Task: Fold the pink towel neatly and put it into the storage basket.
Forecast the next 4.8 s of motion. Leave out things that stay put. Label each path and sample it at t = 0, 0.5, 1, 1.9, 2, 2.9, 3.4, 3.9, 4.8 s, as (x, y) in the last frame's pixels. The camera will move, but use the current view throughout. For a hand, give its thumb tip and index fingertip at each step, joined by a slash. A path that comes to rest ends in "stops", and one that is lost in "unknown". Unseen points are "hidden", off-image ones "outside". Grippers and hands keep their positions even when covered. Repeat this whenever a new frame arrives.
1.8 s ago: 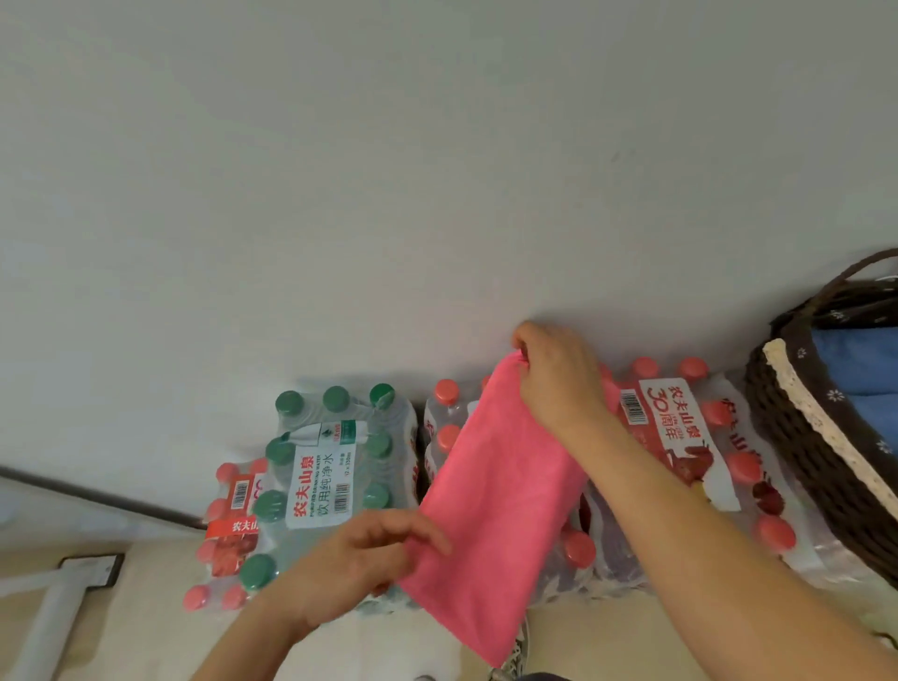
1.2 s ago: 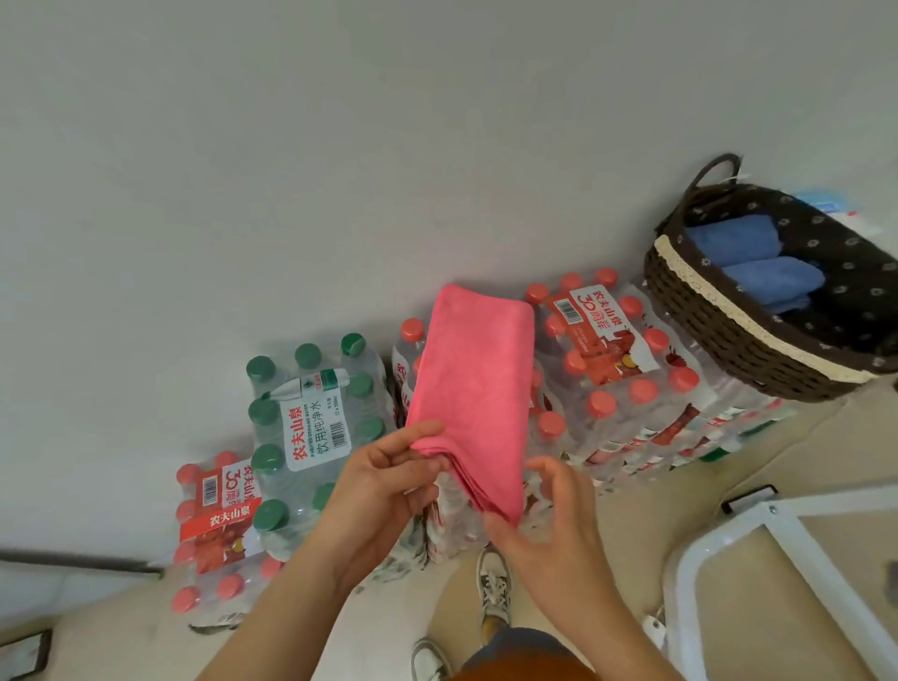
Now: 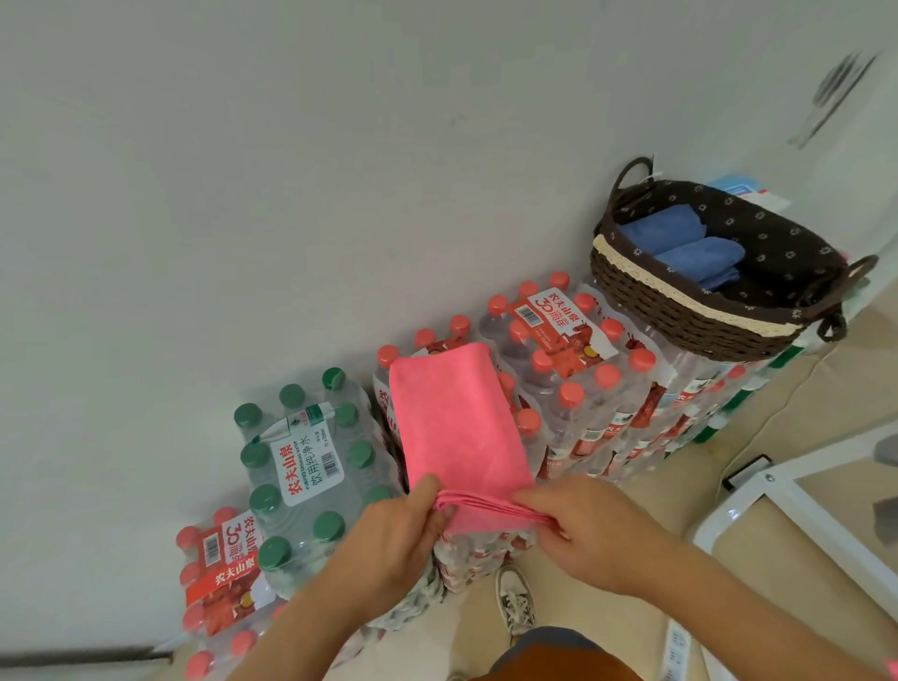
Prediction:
pink towel: (463, 435) (459, 428) (444, 425) (457, 424) (457, 423) (450, 365) (456, 375) (452, 375) (449, 376)
left hand: (456, 511)/(439, 515) (413, 404)/(422, 408) (405, 382)/(396, 397) (421, 376)/(420, 391) (421, 377)/(423, 384) (425, 427)/(437, 401) (478, 429)/(459, 391) (465, 425)/(472, 412) (453, 460)/(461, 422)
right hand: (536, 522)/(520, 524) (484, 376)/(484, 382) (463, 365)/(468, 358) (467, 375)/(459, 362) (464, 376)/(459, 363) (490, 393)/(469, 385) (508, 385)/(510, 360) (509, 405)/(498, 388) (490, 430)/(481, 410)

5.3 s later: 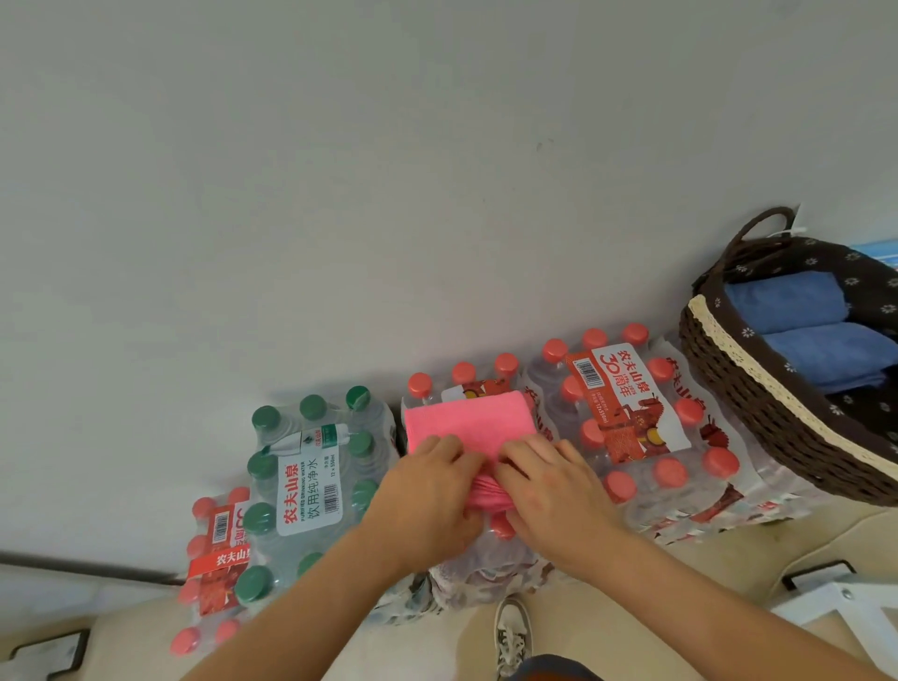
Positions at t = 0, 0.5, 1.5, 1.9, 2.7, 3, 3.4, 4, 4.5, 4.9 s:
pink towel: (474, 440) (479, 466) (485, 451) (477, 422) (475, 442) (477, 452) (465, 472) (485, 441) (729, 354) outside
left hand: (475, 508)/(484, 468) (461, 510)/(457, 506) (447, 433)/(445, 411) (437, 430)/(447, 404) (452, 536)/(479, 458) (456, 448)/(455, 443) (449, 485)/(436, 444) (535, 417)/(538, 302) (708, 359)/(718, 335) outside
right hand: (508, 503)/(506, 488) (506, 491)/(520, 493) (500, 439)/(504, 419) (510, 430)/(491, 401) (495, 434)/(519, 454) (493, 474)/(501, 422) (491, 465)/(497, 419) (471, 416)/(478, 337) (757, 349)/(763, 258) outside

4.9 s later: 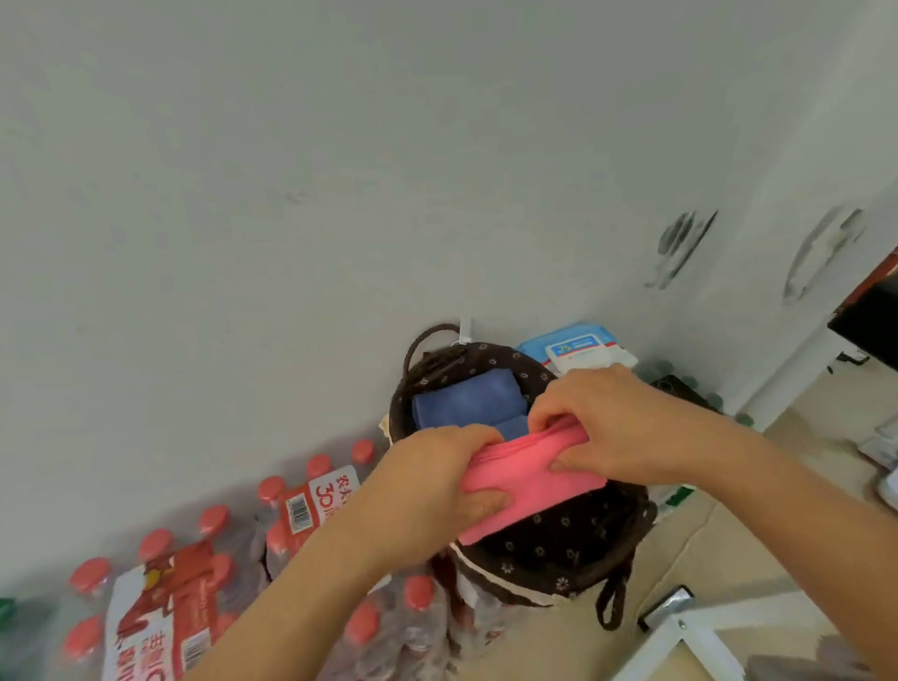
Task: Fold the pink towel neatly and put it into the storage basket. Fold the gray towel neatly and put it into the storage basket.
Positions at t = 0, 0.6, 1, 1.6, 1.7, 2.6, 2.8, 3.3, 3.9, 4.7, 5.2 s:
pink towel: (529, 477) (547, 514) (542, 500) stops
gray towel: (807, 666) (807, 666) (807, 666) (807, 666) (807, 666) (807, 666) (807, 666) (807, 666) (807, 666) (802, 668) (786, 669)
left hand: (517, 485)/(516, 447) (496, 484)/(493, 478) (476, 521)/(488, 482) (476, 440)/(467, 437) (465, 442)/(459, 443) (513, 504)/(490, 454) (508, 490)/(496, 450) (542, 437)/(533, 453) outside outside outside
right hand: (543, 459)/(526, 431) (552, 481)/(541, 472) (546, 471)/(529, 444) (543, 470)/(538, 468) (539, 466)/(526, 456) (539, 463)/(512, 454) (556, 455)/(511, 452) (647, 436)/(620, 425) outside outside outside

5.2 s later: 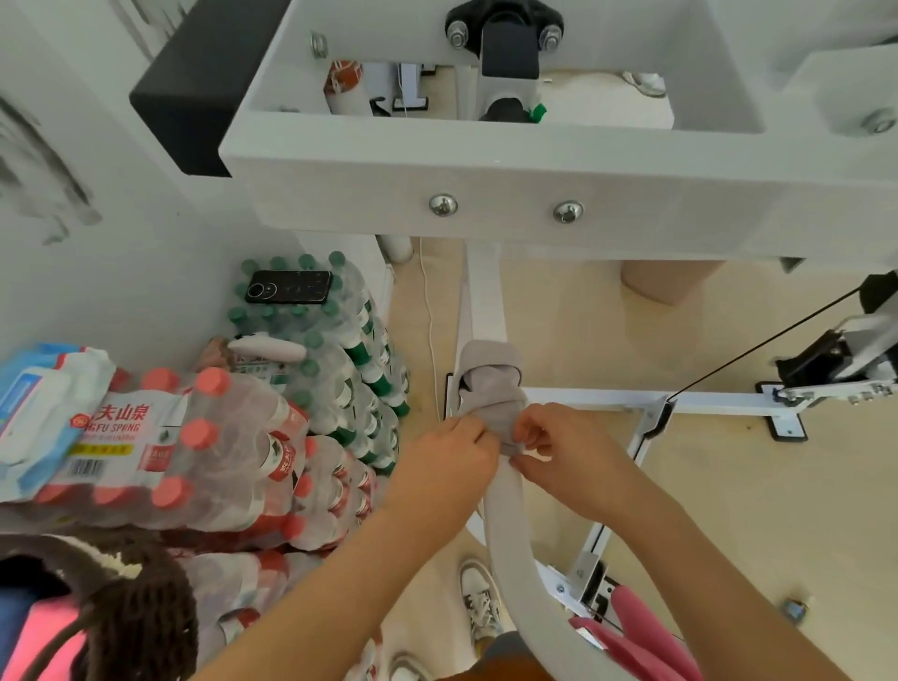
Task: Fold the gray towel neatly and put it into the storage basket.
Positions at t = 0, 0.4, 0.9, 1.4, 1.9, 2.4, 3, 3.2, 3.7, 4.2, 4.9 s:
gray towel: (492, 390) (496, 402) (485, 466) (435, 531) outside hidden outside outside outside outside outside
left hand: (461, 480)/(475, 470) (496, 459)/(487, 462) (454, 455)/(461, 459) (350, 588)/(340, 636) unknown
right hand: (508, 457)/(512, 443) (497, 484)/(516, 449) (529, 426)/(527, 413) (510, 391)/(471, 398) outside unknown

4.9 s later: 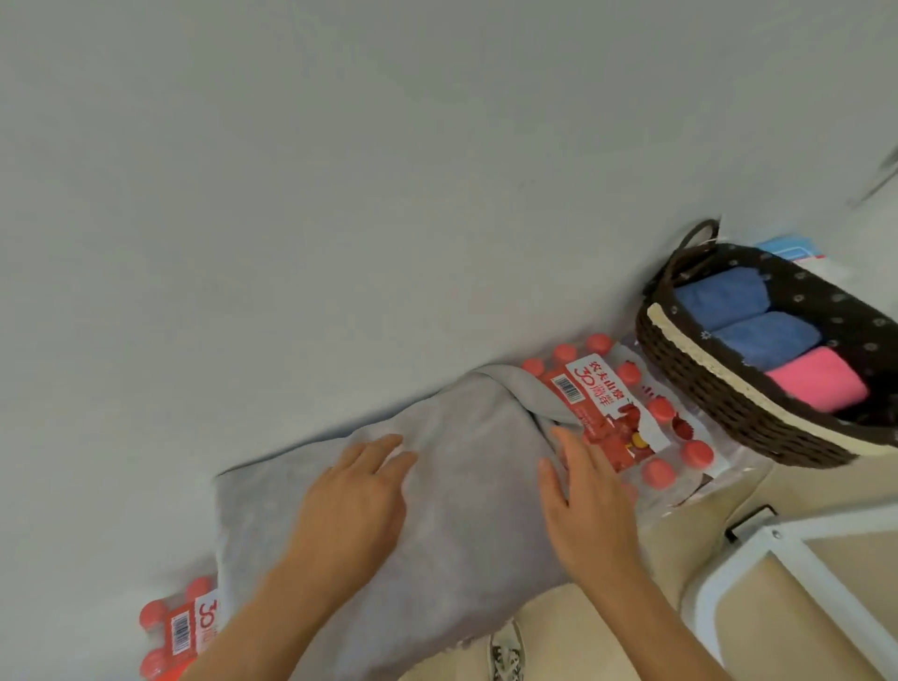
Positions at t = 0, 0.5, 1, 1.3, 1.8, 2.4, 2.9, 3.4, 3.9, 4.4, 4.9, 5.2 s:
gray towel: (442, 527) (477, 516) (507, 488) (531, 500) (505, 484) (505, 484) (505, 484) (505, 484) (498, 489) (494, 491) (487, 497) (482, 498)
left hand: (385, 499)/(403, 467) (553, 388)/(575, 381) (558, 304)/(558, 313) (593, 313)/(584, 319) (628, 373)/(620, 345) (629, 384)/(624, 349) (293, 654)/(302, 639) outside (208, 627)/(210, 611) (161, 558)/(173, 506) (172, 501)/(197, 464) (301, 417)/(336, 386)
right hand: (540, 457)/(550, 424) (572, 438)/(585, 383) (664, 455)/(661, 452) (715, 467)/(710, 463) (715, 459)/(712, 440) (666, 454)/(681, 431) (470, 484)/(455, 453) outside outside outside outside (557, 559)/(547, 562)

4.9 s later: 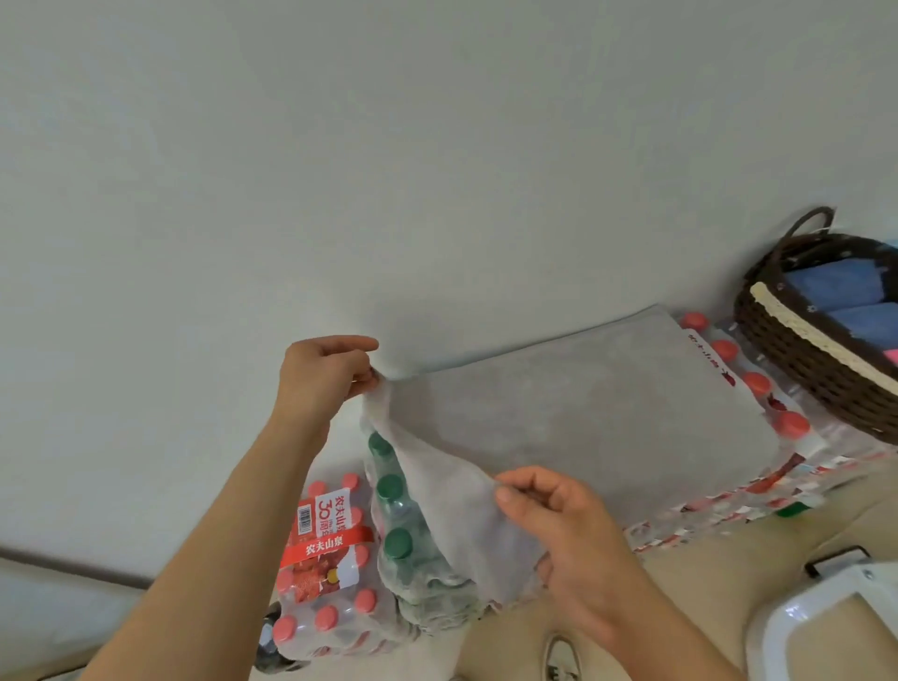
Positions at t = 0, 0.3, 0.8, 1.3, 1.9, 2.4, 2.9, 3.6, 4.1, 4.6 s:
gray towel: (575, 442) (566, 449) (596, 452) (589, 458) (600, 448) (603, 446) (604, 446) (593, 441) (573, 406) (562, 346)
left hand: (361, 370)/(377, 348) (454, 325)/(479, 307) (647, 290)/(640, 287) (650, 318)/(664, 313) (678, 284)/(685, 280) (692, 274)/(696, 274) (697, 276)/(701, 263) (684, 240)/(704, 230) (581, 201)/(611, 189) (466, 261)/(492, 256)
right hand: (481, 501)/(485, 501) (668, 442)/(658, 445) (812, 432)/(811, 435) (678, 311)/(673, 325) (693, 285)/(689, 280) (701, 282)/(693, 274) (697, 284)/(714, 279) (709, 326)/(716, 338) (720, 369)/(739, 373) outside

